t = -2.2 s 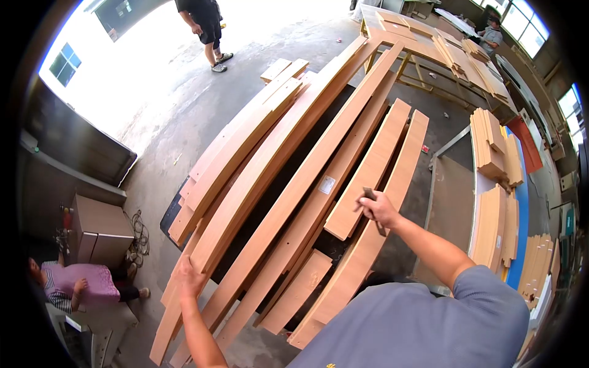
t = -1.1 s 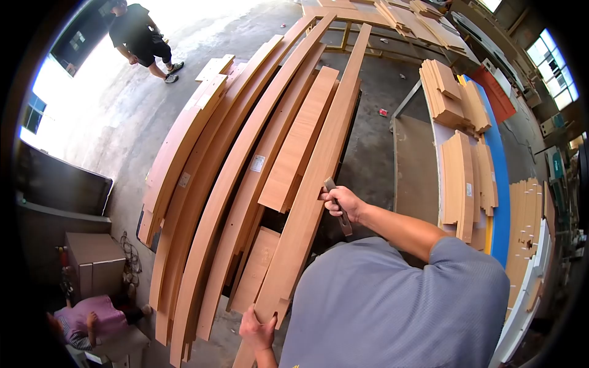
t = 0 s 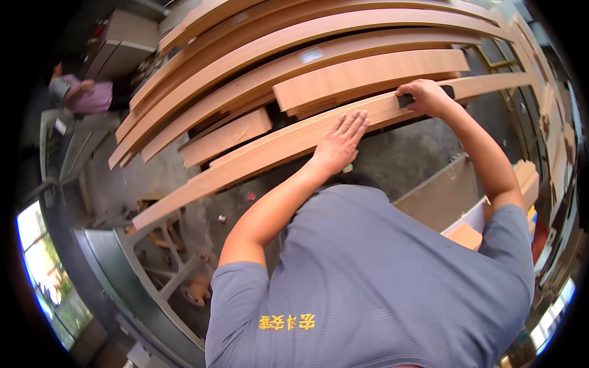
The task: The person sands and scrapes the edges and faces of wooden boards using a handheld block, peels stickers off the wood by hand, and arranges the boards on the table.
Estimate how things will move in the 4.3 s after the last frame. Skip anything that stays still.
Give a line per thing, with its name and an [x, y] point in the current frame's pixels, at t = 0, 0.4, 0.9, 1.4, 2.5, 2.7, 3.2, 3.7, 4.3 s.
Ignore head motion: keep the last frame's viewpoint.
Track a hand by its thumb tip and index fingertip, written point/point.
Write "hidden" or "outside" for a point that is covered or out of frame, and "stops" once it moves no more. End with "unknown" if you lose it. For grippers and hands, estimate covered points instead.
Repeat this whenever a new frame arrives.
dark metal scraper blade: [423, 96] [283, 141] [151, 211] [141, 228] [421, 100] [458, 90] [516, 79] [531, 75] hidden
long narrow wooden board: [318, 131] [230, 172] [165, 210] [156, 226] [377, 111] [410, 97] [459, 88] [448, 95] [422, 102]
left hand: [351, 148]/[362, 118] [211, 197]/[188, 181] [138, 237]/[145, 225] [143, 240]/[148, 223] [344, 136]/[342, 102] [397, 119]/[402, 85] [439, 108]/[443, 76] [435, 113]/[435, 80] [466, 91]/[461, 84]
right hand: [409, 106]/[400, 91] [279, 153]/[267, 142] [151, 213]/[150, 207] [140, 229]/[139, 225] [396, 110]/[393, 105] [438, 99]/[434, 94] [505, 83]/[501, 77] [529, 77]/[528, 74] [526, 76]/[523, 78]

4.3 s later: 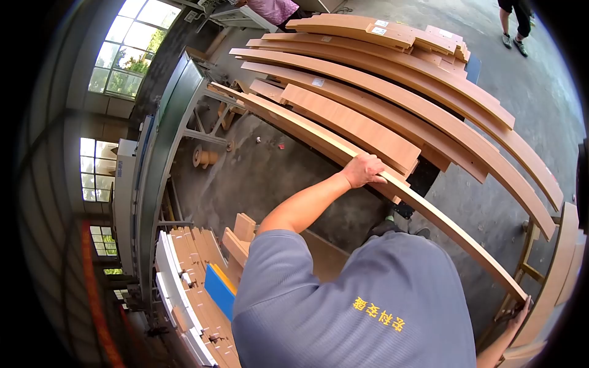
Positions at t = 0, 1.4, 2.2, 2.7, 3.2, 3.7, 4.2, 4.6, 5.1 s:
dark metal scraper blade: hidden [406, 178] [359, 152] [291, 124] [394, 179] [526, 302] [506, 331] [511, 321] [519, 304]
long narrow wooden board: [348, 158] [347, 146] [324, 134] [322, 131] [346, 147] [401, 177] [454, 218] [496, 251] [490, 241]
left hand: [381, 179]/[380, 168] [300, 120]/[291, 106] [284, 113]/[276, 103] [283, 113]/[275, 103] [323, 122]/[309, 108] [334, 126]/[319, 113] [485, 270]/[506, 264] [508, 295]/[530, 284] [501, 274]/[515, 262]
right hand: [529, 294]/[525, 293] [388, 173]/[393, 161] [357, 158]/[358, 144] [295, 125]/[297, 121] [370, 177]/[371, 170] [514, 288]/[517, 278] [510, 324]/[512, 327] [511, 319]/[517, 319] [519, 302]/[524, 300]

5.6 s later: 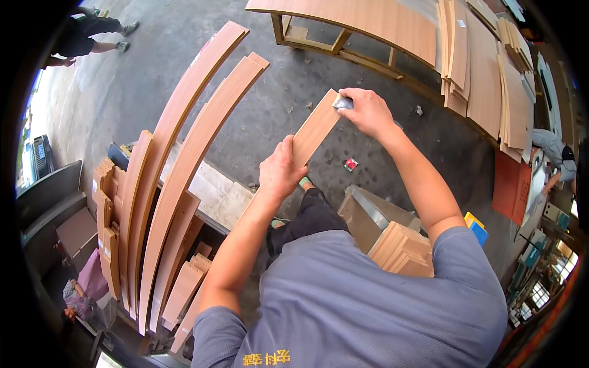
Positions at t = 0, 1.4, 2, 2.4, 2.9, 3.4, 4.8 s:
dark metal scraper blade: [345, 103] [357, 101] [358, 115] [359, 113] [357, 127] [361, 156] [263, 200]
long narrow wooden board: [245, 213] [222, 268] [224, 266] [223, 270] [222, 271] [214, 287] [202, 303]
left hand: [302, 164]/[291, 136] [256, 231]/[233, 211] [256, 228]/[233, 211] [256, 227]/[234, 211] [256, 227]/[234, 210] [276, 200]/[260, 170] [221, 284]/[200, 287]
right hand: [338, 104]/[341, 88] [350, 113]/[348, 93] [339, 107]/[349, 100] [338, 107]/[350, 103] [337, 116]/[349, 115] [354, 137]/[353, 146] [271, 205]/[250, 195]

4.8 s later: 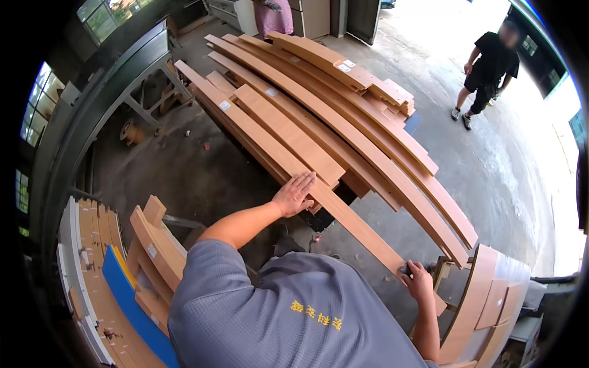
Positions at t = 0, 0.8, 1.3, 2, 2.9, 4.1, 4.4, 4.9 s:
dark metal scraper blade: [406, 270] [275, 144] [219, 105] [213, 92] [186, 69] [187, 161] [194, 180] [236, 194]
long narrow wooden board: [290, 166] [271, 141] [252, 130] [220, 103] [191, 72] [259, 135] [285, 160] [295, 180]
left hand: [312, 201]/[314, 175] [224, 109]/[222, 97] [202, 100]/[205, 87] [192, 85]/[201, 74] [177, 63]/[183, 67] [222, 121]/[236, 111] [241, 152]/[258, 151] [295, 126]/[310, 116]
right hand: [402, 275]/[408, 260] [272, 148]/[275, 140] [219, 105]/[221, 101] [211, 94]/[217, 88] [184, 72]/[189, 67] [184, 156]/[196, 163] [191, 176]/[203, 183] [258, 213]/[274, 190]

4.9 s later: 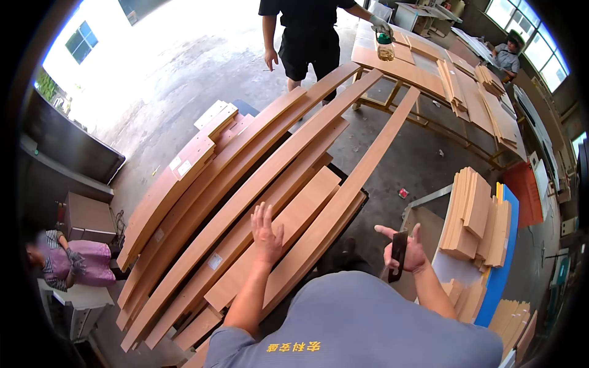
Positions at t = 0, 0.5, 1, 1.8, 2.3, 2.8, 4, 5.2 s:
dark metal scraper blade: [398, 255] [419, 70] [378, 132] [380, 168] [353, 119] [388, 121] [403, 111] [358, 170]
medium-length narrow wooden board with label: [193, 191] [193, 191] [210, 179] [212, 183] [216, 190] [260, 229] [320, 221] [286, 261]
left hand: [277, 222]/[266, 204] [250, 194]/[237, 189] [235, 172]/[230, 163] [235, 162]/[233, 145] [246, 171]/[248, 140] [342, 179]/[342, 148] [341, 209]/[320, 195] [300, 265]/[274, 246]
right hand: [421, 218]/[378, 223] [435, 44]/[377, 48] [386, 102]/[354, 125] [371, 164]/[359, 159] [350, 123]/[336, 103] [394, 134]/[381, 118] [405, 115]/[397, 107] [357, 182]/[342, 179]

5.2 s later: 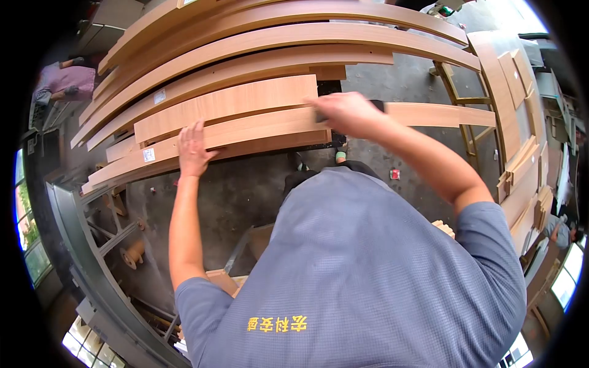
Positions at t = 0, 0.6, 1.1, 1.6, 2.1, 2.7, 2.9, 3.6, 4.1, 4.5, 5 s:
dark metal scraper blade: [348, 110] [301, 123] [444, 126] [466, 131] [470, 128] [401, 114] [416, 115] [456, 117] [434, 112] [337, 108] [196, 121]
medium-length narrow wooden board with label: [221, 134] [217, 134] [259, 124] [301, 120] [308, 120] [302, 122] [304, 120] [318, 119] [264, 126] [227, 135] [204, 136]
left hand: [221, 148]/[206, 114] [214, 148]/[198, 119] [207, 150]/[196, 119] [275, 140]/[276, 99] [288, 135]/[295, 103] [287, 137]/[294, 102] [287, 137]/[294, 102] [314, 132]/[309, 103] [344, 135]/[333, 99] [166, 148]/[147, 138] [164, 145]/[146, 135]
right hand: [334, 121]/[321, 104] [270, 142]/[266, 135] [414, 125]/[410, 120] [467, 137]/[463, 123] [462, 132]/[458, 121] [389, 126]/[381, 119] [460, 120]/[458, 118] [456, 121]/[459, 115] [423, 115]/[416, 99] [324, 117]/[313, 103] [181, 143]/[182, 139]

